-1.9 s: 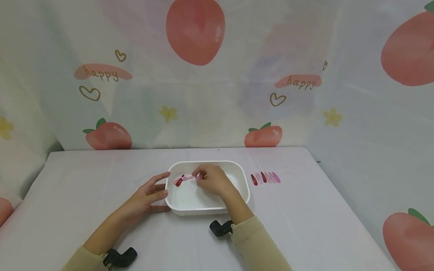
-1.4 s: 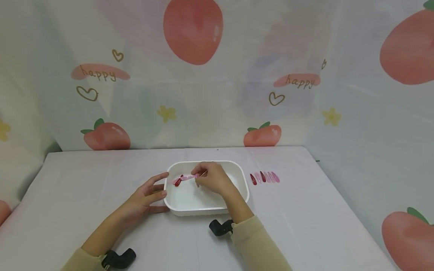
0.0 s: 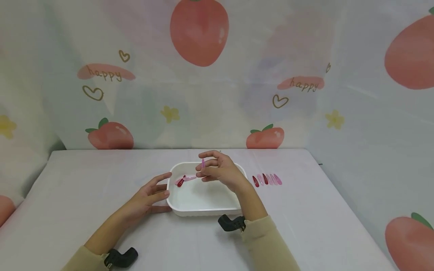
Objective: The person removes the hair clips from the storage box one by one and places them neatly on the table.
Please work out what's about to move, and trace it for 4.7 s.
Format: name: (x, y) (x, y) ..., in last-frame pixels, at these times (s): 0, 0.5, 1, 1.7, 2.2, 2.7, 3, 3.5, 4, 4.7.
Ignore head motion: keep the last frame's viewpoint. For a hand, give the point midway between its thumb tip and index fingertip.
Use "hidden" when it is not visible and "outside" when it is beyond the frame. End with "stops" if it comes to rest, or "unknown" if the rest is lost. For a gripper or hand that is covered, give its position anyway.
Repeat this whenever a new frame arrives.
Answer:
purple-pink hair clip: (203, 163) (227, 163) (250, 163) (263, 163) (271, 164) (275, 166) (280, 168) (281, 173) (284, 175) (281, 177)
right hand: (207, 164) (232, 163) (255, 162) (267, 159) (275, 159) (281, 160) (285, 163) (288, 166) (291, 170) (289, 172)

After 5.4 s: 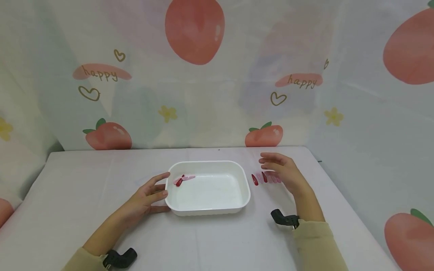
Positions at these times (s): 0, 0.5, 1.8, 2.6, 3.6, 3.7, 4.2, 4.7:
right hand: (269, 159) (249, 160) (194, 164) (192, 179) (200, 185) (199, 184) (199, 183) (196, 179)

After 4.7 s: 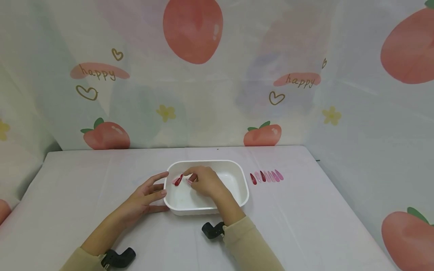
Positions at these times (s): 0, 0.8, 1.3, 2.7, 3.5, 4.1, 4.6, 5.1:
light pink hair clip: (189, 178) (186, 174) (187, 171) (208, 164) (249, 161) (267, 160) (278, 163) (285, 169)
right hand: (195, 178) (191, 172) (192, 168) (215, 162) (253, 158) (271, 156) (284, 157) (293, 163)

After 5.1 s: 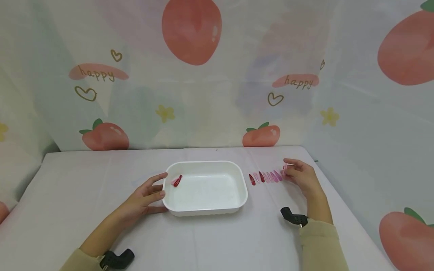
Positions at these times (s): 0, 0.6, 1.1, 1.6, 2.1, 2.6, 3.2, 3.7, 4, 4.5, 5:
red hair clip: (178, 181) (178, 181) (178, 181) (178, 181) (178, 181) (178, 181) (178, 181) (178, 181) (178, 183) (187, 184) (185, 183)
right hand: (291, 164) (292, 170) (292, 169) (272, 157) (247, 158) (219, 157) (195, 158) (186, 181) (188, 187) (192, 186) (191, 182)

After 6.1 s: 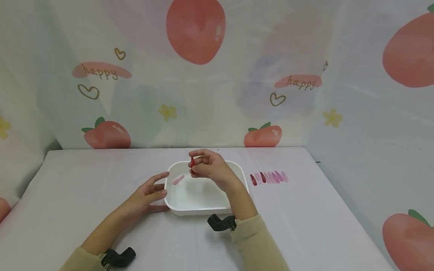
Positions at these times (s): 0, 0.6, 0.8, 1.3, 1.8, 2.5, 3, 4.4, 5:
red hair clip: (193, 164) (207, 164) (213, 164) (230, 164) (244, 162) (248, 170) (247, 175) stops
right hand: (199, 161) (213, 161) (219, 161) (236, 160) (251, 157) (254, 165) (253, 173) (244, 161) (212, 169)

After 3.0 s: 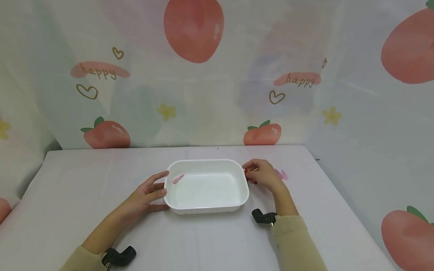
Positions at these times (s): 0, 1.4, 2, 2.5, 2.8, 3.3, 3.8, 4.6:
right hand: (253, 171) (243, 159) (212, 168) (189, 163) (186, 164) (185, 177) (188, 184) (192, 181)

